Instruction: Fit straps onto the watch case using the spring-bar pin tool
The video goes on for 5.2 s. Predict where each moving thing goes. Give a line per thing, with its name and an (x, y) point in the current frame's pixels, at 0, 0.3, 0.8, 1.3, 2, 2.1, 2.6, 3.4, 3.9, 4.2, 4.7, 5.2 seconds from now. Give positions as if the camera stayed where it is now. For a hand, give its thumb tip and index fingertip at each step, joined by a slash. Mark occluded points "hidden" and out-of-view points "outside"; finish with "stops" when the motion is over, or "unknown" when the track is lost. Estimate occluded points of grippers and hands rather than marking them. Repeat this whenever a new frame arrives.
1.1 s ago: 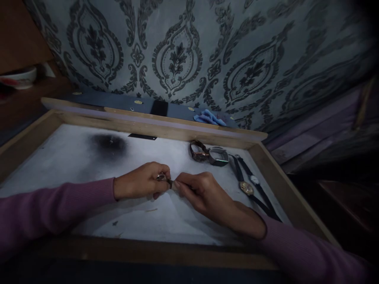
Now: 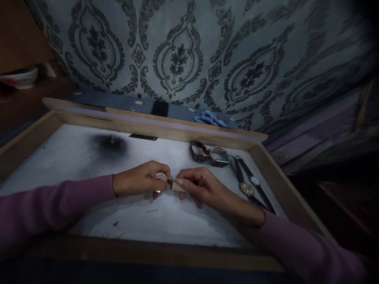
right hand: (174, 180)/(177, 193) (174, 180)/(177, 193) (175, 179)/(177, 192) (175, 182)/(182, 199) (178, 184)/(183, 198) (178, 185)/(182, 198) (176, 184)/(183, 198) (177, 184)/(184, 201) (176, 185)/(185, 199) stops

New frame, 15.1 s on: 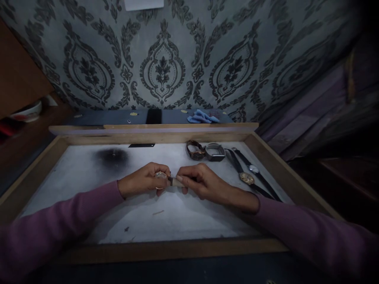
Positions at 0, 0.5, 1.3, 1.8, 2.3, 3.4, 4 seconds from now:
round metal watch case: (161, 177) (160, 178) (161, 178) (161, 177) (161, 178) (163, 169) (164, 169)
beige watch strap: (176, 182) (176, 182) (176, 182) (177, 181) (176, 181) (179, 175) (179, 175)
left hand: (173, 185)/(168, 185) (172, 186)/(168, 186) (172, 185)/(168, 185) (173, 185)/(167, 185) (173, 185)/(167, 185) (178, 176)/(171, 179) (181, 175)/(172, 178)
right hand: (176, 178)/(183, 191) (175, 178)/(182, 191) (175, 179)/(181, 191) (176, 178)/(182, 191) (177, 178)/(183, 190) (181, 172)/(184, 185) (181, 171)/(185, 186)

